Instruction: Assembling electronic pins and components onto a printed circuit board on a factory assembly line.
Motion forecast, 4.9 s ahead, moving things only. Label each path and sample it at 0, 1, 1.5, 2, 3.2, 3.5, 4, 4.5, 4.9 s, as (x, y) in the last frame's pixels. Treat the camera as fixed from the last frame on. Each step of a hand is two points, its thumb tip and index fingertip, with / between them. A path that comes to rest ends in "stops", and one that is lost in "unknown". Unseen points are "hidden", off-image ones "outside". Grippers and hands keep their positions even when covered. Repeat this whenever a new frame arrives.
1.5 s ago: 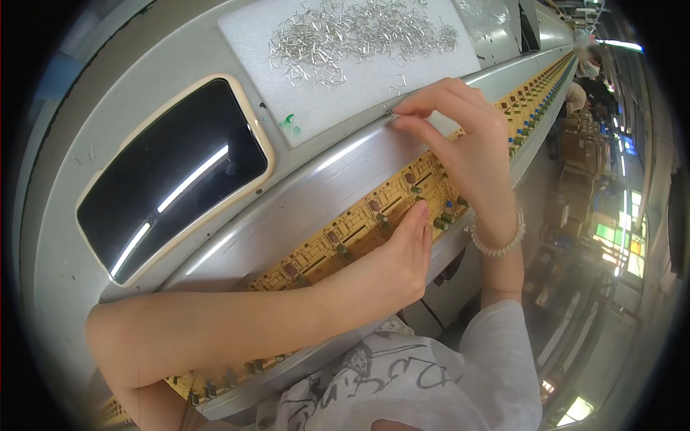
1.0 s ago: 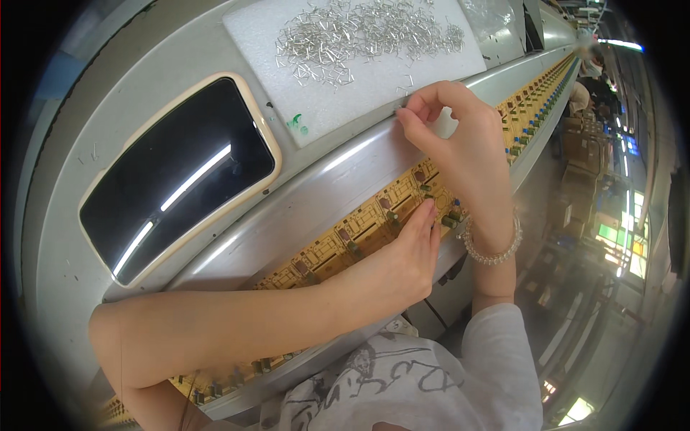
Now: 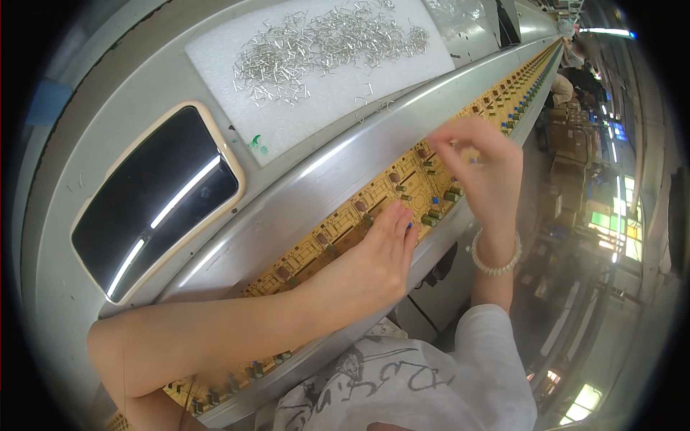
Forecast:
small bent metal pin: (428, 139) (406, 166) hidden hidden hidden hidden hidden hidden hidden
small bent metal pin: hidden hidden hidden (380, 104) (408, 175) (388, 185) (400, 178) (391, 171) (402, 169)
right hand: (434, 141)/(432, 130) (412, 171)/(417, 166) (419, 138)/(424, 128) (384, 108)/(399, 104) (416, 178)/(411, 173) (404, 185)/(399, 177) (406, 177)/(401, 144) (401, 177)/(400, 170) (409, 168)/(414, 135)

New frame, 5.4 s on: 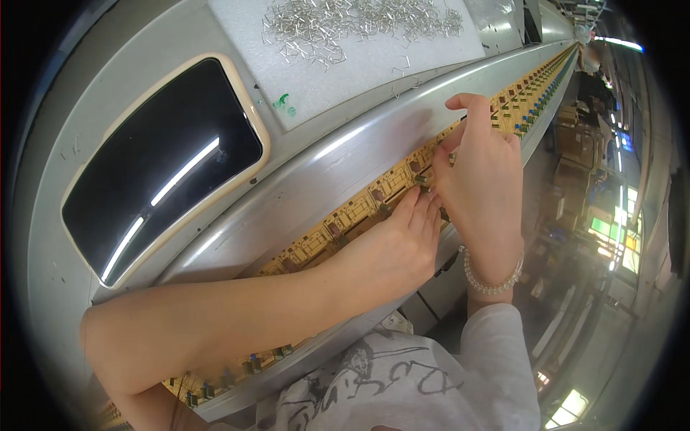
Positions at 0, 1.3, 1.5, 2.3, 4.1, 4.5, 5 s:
small bent metal pin: hidden (399, 89) (421, 88) (422, 158) hidden hidden hidden
small bent metal pin: hidden hidden hidden hidden (400, 79) (444, 151) (404, 175)
left hand: (418, 250)/(425, 209) (411, 251)/(415, 210) (406, 253)/(410, 210) (412, 252)/(418, 209) (422, 249)/(426, 207) (419, 253)/(428, 207) (387, 241)/(404, 207)
right hand: (448, 146)/(450, 107) (404, 88)/(410, 79) (418, 96)/(425, 88) (428, 164)/(430, 156) (409, 82)/(415, 85) (449, 155)/(449, 145) (410, 179)/(411, 172)

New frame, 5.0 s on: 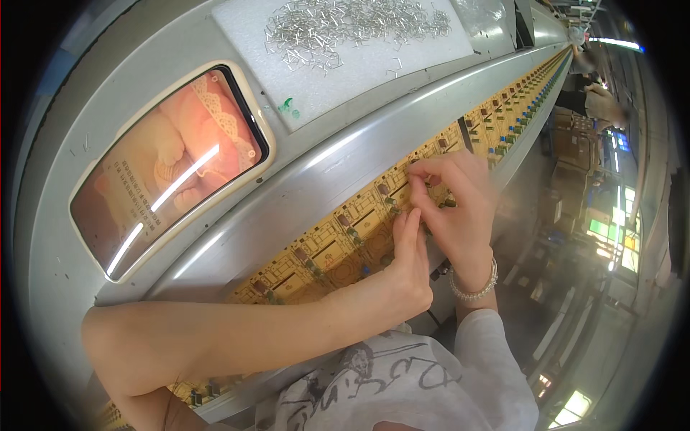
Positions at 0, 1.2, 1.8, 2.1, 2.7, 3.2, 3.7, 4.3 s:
small bent metal pin: (409, 173) (416, 160) (413, 156) hidden hidden hidden hidden hidden
small bent metal pin: hidden hidden hidden hidden (385, 71) (413, 159) stops
left hand: (392, 242)/(409, 207) (363, 254)/(384, 208) (386, 251)/(405, 207) (367, 255)/(384, 209) (368, 254)/(384, 210) (383, 256)/(397, 214) (389, 258)/(402, 215) (395, 256)/(406, 215)
right hand: (414, 178)/(415, 170) (424, 169)/(425, 160) (419, 162)/(423, 157) (435, 152)/(438, 147) (392, 69)/(394, 59) (420, 163)/(422, 154) (418, 169)/(421, 158) (418, 165)/(420, 160)

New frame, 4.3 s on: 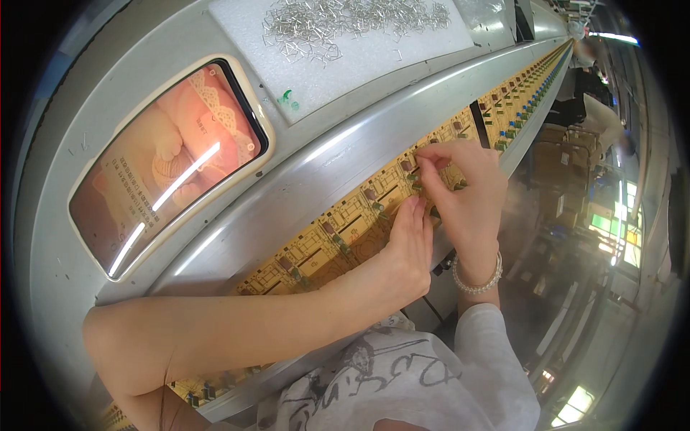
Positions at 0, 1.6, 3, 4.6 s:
small bent metal pin: hidden (419, 61) (412, 168) hidden
left hand: (401, 258)/(412, 215) (412, 255)/(435, 206) (419, 260)/(432, 211) (422, 259)/(433, 210)
right hand: (424, 162)/(426, 158) (427, 68)/(428, 58) (422, 176)/(425, 171) (410, 31)/(417, 27)

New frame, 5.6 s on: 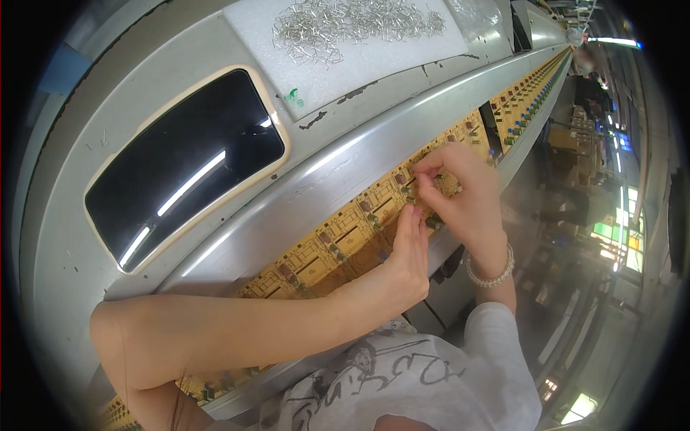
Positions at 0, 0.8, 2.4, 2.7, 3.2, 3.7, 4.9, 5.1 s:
small bent metal pin: hidden hidden (408, 31) (399, 47) (388, 44) (419, 156) hidden hidden
left hand: (415, 263)/(430, 217) (398, 268)/(419, 222) (416, 263)/(422, 216) (416, 262)/(423, 215) (410, 261)/(416, 213) (416, 265)/(420, 219) (413, 270)/(412, 226) (414, 267)/(414, 224)
right hand: (422, 177)/(424, 170) (422, 166)/(425, 164) (412, 37)/(419, 32) (412, 49)/(415, 44) (398, 50)/(399, 46) (426, 159)/(426, 149) (434, 155)/(430, 146) (421, 76)/(419, 64)

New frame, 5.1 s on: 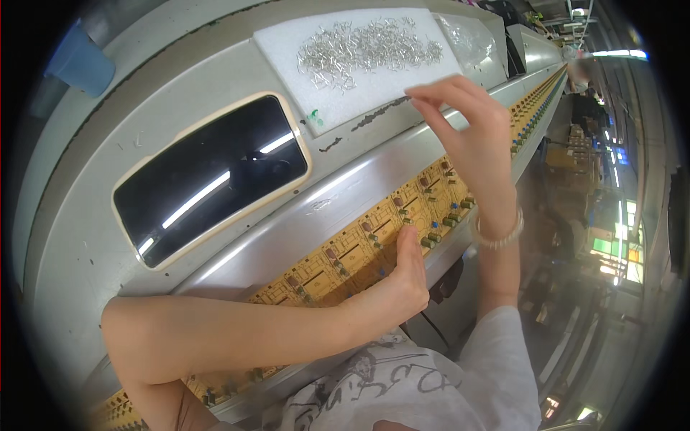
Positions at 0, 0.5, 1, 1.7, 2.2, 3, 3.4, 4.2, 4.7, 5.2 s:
small bent metal pin: hidden hidden (392, 76) (417, 192) (419, 189) (424, 164) (419, 176) (439, 181) (430, 176) (429, 171)
left hand: (412, 280)/(411, 239) (407, 275)/(414, 235) (399, 278)/(415, 237) (400, 284)/(424, 240) (401, 283)/(425, 241) (387, 285)/(410, 242) (390, 284)/(413, 240) (396, 277)/(417, 236) (404, 278)/(423, 237) (402, 278)/(416, 235)
right hand: (419, 106)/(416, 95) (384, 63)/(382, 55) (404, 76)/(401, 64) (422, 192)/(430, 161) (424, 188)/(434, 155) (434, 164)/(434, 125) (427, 179)/(430, 172) (442, 184)/(446, 169) (436, 181)/(436, 174) (436, 177)/(437, 167)

